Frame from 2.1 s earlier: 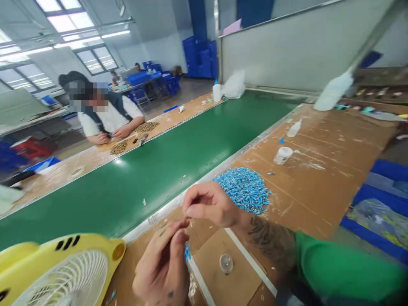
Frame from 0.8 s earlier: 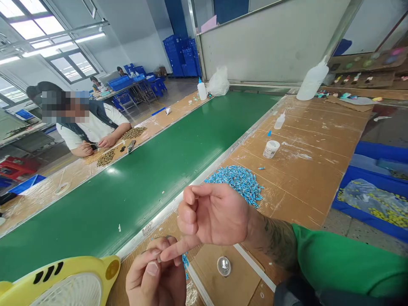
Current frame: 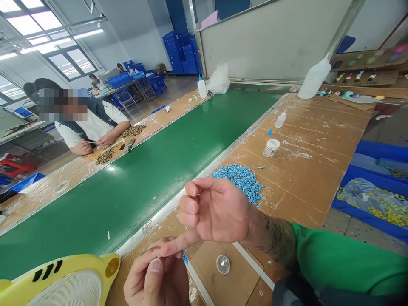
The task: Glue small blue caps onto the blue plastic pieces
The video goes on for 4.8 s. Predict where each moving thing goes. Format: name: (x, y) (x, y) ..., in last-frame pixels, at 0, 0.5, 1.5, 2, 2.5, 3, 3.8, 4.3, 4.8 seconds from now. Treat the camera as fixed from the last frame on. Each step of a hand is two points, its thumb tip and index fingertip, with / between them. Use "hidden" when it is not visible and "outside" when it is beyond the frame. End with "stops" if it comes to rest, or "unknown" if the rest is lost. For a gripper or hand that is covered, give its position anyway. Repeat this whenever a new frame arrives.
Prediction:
left hand: (158, 264)/(159, 255) (158, 262)/(153, 255) (161, 256)/(159, 249) (148, 258)/(149, 254) (155, 263)/(155, 255) (156, 266)/(154, 260) (156, 263)/(155, 258) (155, 262)/(152, 259) (156, 268)/(153, 265)
right hand: (196, 184)/(197, 193) (196, 185)/(197, 195) (197, 178)/(197, 191) (199, 181)/(196, 194) (199, 180)/(198, 193) (199, 179)/(200, 193) stops

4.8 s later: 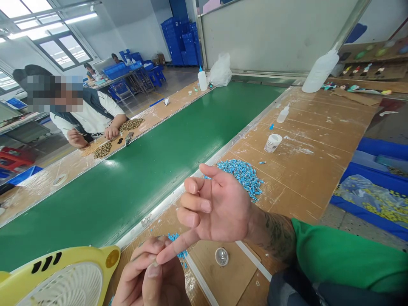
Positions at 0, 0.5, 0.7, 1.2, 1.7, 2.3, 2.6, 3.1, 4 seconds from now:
left hand: (155, 261)/(152, 259) (167, 257)/(164, 256) (157, 259)/(153, 257) (159, 255)/(154, 253) (188, 245)/(189, 248) (157, 251)/(151, 252) (159, 250)/(153, 251) (166, 246)/(164, 246) (157, 249)/(152, 248)
right hand: (198, 170)/(199, 189) (197, 169)/(194, 190) (197, 168)/(195, 190) (200, 168)/(199, 188) (200, 166)/(200, 180) (199, 166)/(201, 189) (201, 165)/(201, 185) (204, 159)/(203, 177) (201, 163)/(201, 184)

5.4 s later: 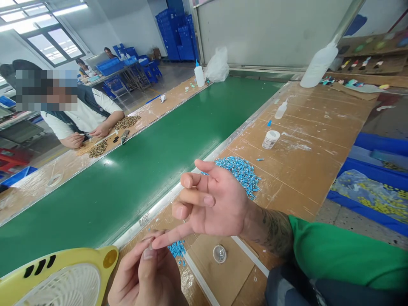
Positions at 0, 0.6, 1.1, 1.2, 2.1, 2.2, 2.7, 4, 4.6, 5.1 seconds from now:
left hand: (151, 245)/(145, 242) (149, 244)/(145, 248) (144, 248)/(140, 249) (147, 247)/(143, 248) (147, 247)/(143, 245) (148, 247)/(145, 244) (153, 249)/(150, 250) (146, 255)/(144, 257) (142, 254)/(140, 250) (153, 254)/(151, 256)
right hand: (194, 168)/(193, 182) (192, 171)/(187, 187) (190, 170)/(186, 193) (190, 171)/(186, 192) (192, 169)/(189, 190) (191, 169)/(188, 191) (192, 169)/(186, 188) (191, 171)/(184, 193) (189, 170)/(181, 198) (191, 168)/(181, 193)

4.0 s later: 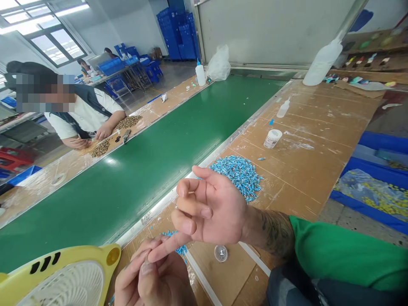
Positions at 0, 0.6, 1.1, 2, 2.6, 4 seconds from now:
left hand: (149, 253)/(147, 255) (145, 252)/(143, 248) (156, 252)/(154, 254) (169, 243)/(164, 238) (169, 237)/(165, 237) (160, 248)/(155, 242)
right hand: (193, 170)/(186, 192) (191, 169)/(184, 197) (193, 167)/(184, 192) (171, 236)/(175, 244) (176, 232)/(181, 240) (175, 235)/(177, 242)

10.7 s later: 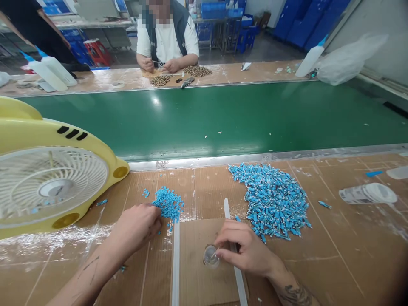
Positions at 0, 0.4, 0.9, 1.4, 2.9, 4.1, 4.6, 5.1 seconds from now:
thin wooden glue stick: (215, 254) (213, 259) (224, 254) (209, 259) (200, 260) hidden hidden hidden
small blue cap: hidden (185, 252) (192, 251) (195, 259) (186, 249) (189, 247) (187, 245) (186, 241)
long blue plastic piece: (237, 218) (237, 218) (237, 218) (237, 218) (235, 219) (198, 244) (195, 244) (195, 240)
left hand: (154, 219)/(151, 229) (183, 251)/(180, 254) (189, 252)/(189, 251) (193, 260)/(193, 257) (182, 251)/(184, 249) (187, 248)/(189, 252) (186, 245)/(189, 252) (185, 241)/(187, 248)
right hand: (217, 251)/(217, 249) (215, 259)/(219, 260) (230, 255)/(225, 254) (218, 260)/(214, 260) (239, 221)/(235, 225) (196, 248)/(197, 246) (196, 251)/(192, 249) (196, 246)/(193, 244)

